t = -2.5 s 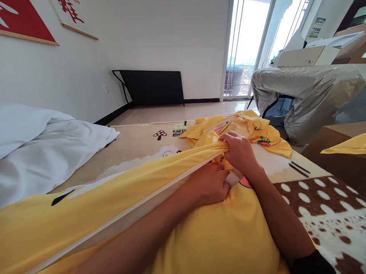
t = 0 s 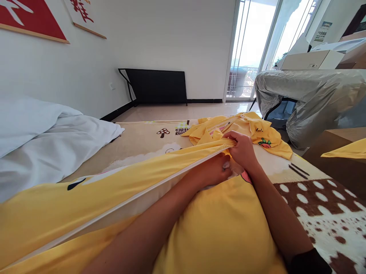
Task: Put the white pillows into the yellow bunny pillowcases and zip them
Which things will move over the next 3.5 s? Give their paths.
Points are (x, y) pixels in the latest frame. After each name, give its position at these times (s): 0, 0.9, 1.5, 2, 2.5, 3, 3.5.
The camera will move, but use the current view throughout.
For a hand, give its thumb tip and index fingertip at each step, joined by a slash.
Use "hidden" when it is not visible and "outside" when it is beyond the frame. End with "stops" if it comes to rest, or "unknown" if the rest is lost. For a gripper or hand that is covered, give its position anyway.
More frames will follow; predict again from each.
white pillow: (137, 208) (135, 212) (136, 210) (130, 216) (137, 212) (140, 209) (142, 207)
left hand: (232, 167)/(231, 167) (229, 163)/(234, 152) (232, 165)/(233, 150) (229, 164)/(236, 162) (230, 159)/(233, 160) (228, 153)/(230, 145) (226, 151)/(229, 143)
right hand: (230, 147)/(223, 141) (237, 153)/(223, 144) (233, 150)/(224, 143) stops

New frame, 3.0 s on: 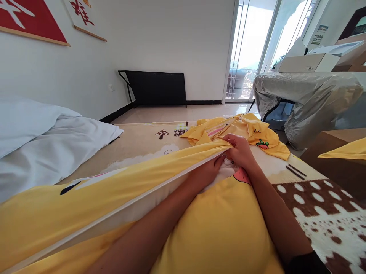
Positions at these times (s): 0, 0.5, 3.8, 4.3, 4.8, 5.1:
yellow bunny pillowcase: (166, 205) (167, 205) (163, 210) (149, 193) (145, 193) (136, 196)
white pillow: (137, 210) (140, 208) (142, 211) (138, 221) (121, 234) (102, 258)
left hand: (225, 154)/(227, 146) (224, 152)/(226, 145) (220, 160)/(221, 151) (228, 170)/(230, 165) (230, 176)/(231, 177) (237, 195)/(232, 194)
right hand: (228, 151)/(220, 146) (228, 151)/(221, 146) (230, 152)/(224, 149) (227, 155)/(224, 150) (218, 147)/(220, 144) (218, 140)/(221, 137)

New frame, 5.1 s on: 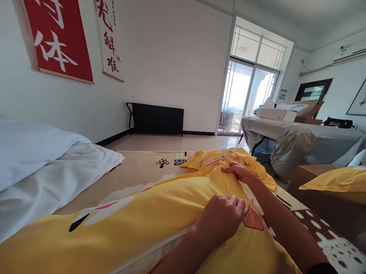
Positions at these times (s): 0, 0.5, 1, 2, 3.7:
yellow bunny pillowcase: (160, 217) (155, 224) (155, 221) (150, 235) (173, 213)
white pillow: (152, 259) outside outside outside hidden
left hand: (240, 212)/(236, 213) (258, 235)/(244, 227) (252, 257)/(252, 248) outside (220, 160)/(205, 159)
right hand: (222, 170)/(223, 168) (228, 172)/(226, 168) (232, 160)/(232, 158) (240, 132)/(243, 141) (227, 194)/(221, 179)

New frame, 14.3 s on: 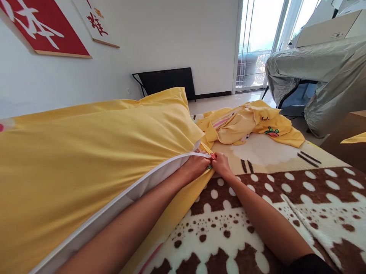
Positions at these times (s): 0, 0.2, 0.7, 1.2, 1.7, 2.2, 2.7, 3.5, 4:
yellow bunny pillowcase: (97, 167) (95, 164) (89, 163) (91, 165) (88, 166) (88, 167) (87, 170) (94, 164) (87, 165)
white pillow: (114, 212) (108, 209) (112, 209) (109, 211) (108, 205) (108, 210) (111, 212) (114, 211) (108, 212)
left hand: (208, 163)/(209, 165) (208, 165)/(210, 167) (210, 161)/(211, 160) (209, 155)/(205, 160) (211, 158)/(209, 158) (211, 156)/(208, 158) (212, 156)/(210, 158) (208, 158)/(209, 160) (209, 165)/(212, 165)
right hand: (213, 160)/(213, 161) (209, 157)/(209, 161) (210, 160)/(208, 157) (206, 160)/(209, 163) (206, 160)/(205, 161) stops

